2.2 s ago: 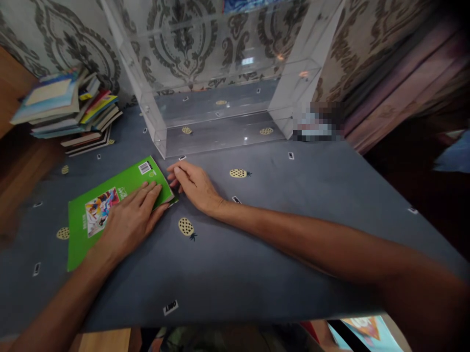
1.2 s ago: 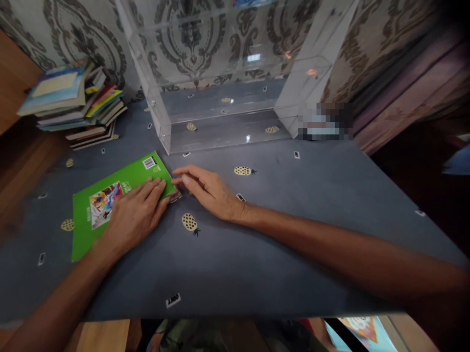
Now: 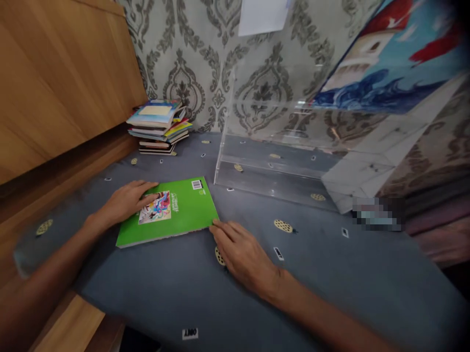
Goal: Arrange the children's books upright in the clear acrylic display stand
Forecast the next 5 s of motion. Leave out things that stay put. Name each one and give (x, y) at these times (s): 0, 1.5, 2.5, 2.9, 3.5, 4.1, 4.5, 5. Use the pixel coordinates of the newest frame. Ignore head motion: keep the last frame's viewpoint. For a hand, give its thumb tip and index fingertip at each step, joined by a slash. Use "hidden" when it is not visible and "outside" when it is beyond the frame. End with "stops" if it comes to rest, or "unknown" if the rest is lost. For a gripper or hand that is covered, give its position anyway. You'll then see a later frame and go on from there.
green Journey to the West children's book: (169, 208) (191, 208) (188, 208) (184, 212) stops
left hand: (157, 193)/(157, 184) (186, 261)/(204, 242) (184, 256)/(203, 241) (185, 262)/(202, 241) (191, 244)/(205, 232) (219, 192)/(224, 190) (219, 192)/(224, 189) (181, 181)/(189, 178)
right hand: (222, 236)/(208, 233) (211, 241)/(208, 248) (216, 242)/(209, 250) (199, 276)/(197, 284) (190, 293)/(198, 292) (190, 294)/(201, 294) (192, 288)/(198, 292) (195, 285)/(199, 294)

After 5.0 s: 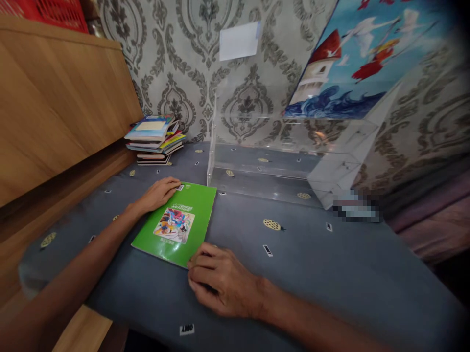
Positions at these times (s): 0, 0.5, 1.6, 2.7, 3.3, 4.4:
left hand: (176, 189)/(184, 186) (167, 195)/(175, 189) (141, 228)/(155, 221) (122, 260)/(136, 247) (146, 263)/(165, 245) (198, 197)/(205, 191)
right hand: (188, 281)/(193, 291) (188, 244)/(182, 242) (177, 189)/(169, 187) (153, 286)/(143, 267) (186, 295)/(170, 278) (189, 296)/(180, 286)

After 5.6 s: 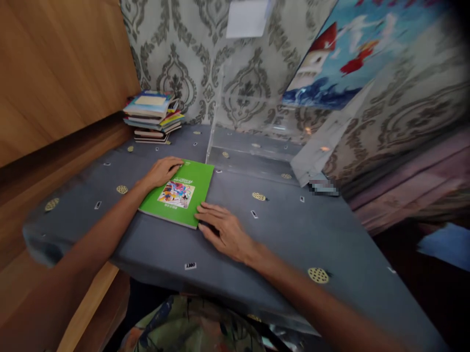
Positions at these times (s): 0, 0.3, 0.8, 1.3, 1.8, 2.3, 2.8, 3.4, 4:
green Journey to the West children's book: (180, 189) (179, 188) (182, 190) (184, 198) (189, 199) (210, 155) (215, 209) (215, 193) (215, 193)
left hand: (178, 166)/(184, 164) (175, 164)/(178, 160) (175, 159)/(174, 154) (180, 161)/(178, 154) (185, 165)/(185, 161) (185, 155)/(192, 143) (167, 231)/(196, 215) (187, 225)/(205, 193) (199, 169)/(202, 164)
right hand: (199, 226)/(190, 218) (205, 210)/(198, 200) (210, 196)/(205, 190) (215, 192)/(213, 178) (216, 186)/(212, 184) (255, 178)/(245, 165) (244, 225)/(232, 213) (232, 210)/(226, 192) (201, 178)/(198, 171)

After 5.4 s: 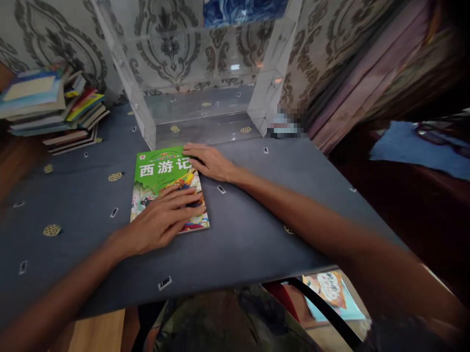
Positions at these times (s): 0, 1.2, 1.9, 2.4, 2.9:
left hand: (187, 216)/(207, 210) (172, 249)/(187, 230) (137, 213)/(149, 204) (148, 167)/(150, 159) (144, 167)/(145, 159)
right hand: (189, 160)/(179, 154) (209, 235)/(186, 229) (192, 216)/(181, 203) (183, 166)/(180, 153) (184, 166)/(181, 153)

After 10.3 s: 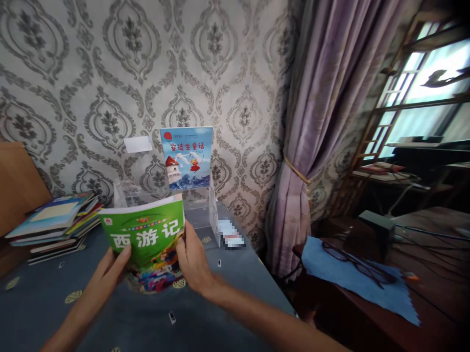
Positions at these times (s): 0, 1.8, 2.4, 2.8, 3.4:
green Journey to the West children's book: (148, 246) (189, 163) (190, 179) stops
right hand: (181, 237)/(176, 221) (212, 165)/(209, 164) (212, 179)/(210, 175) (210, 177)/(211, 164) (206, 173)/(204, 165)

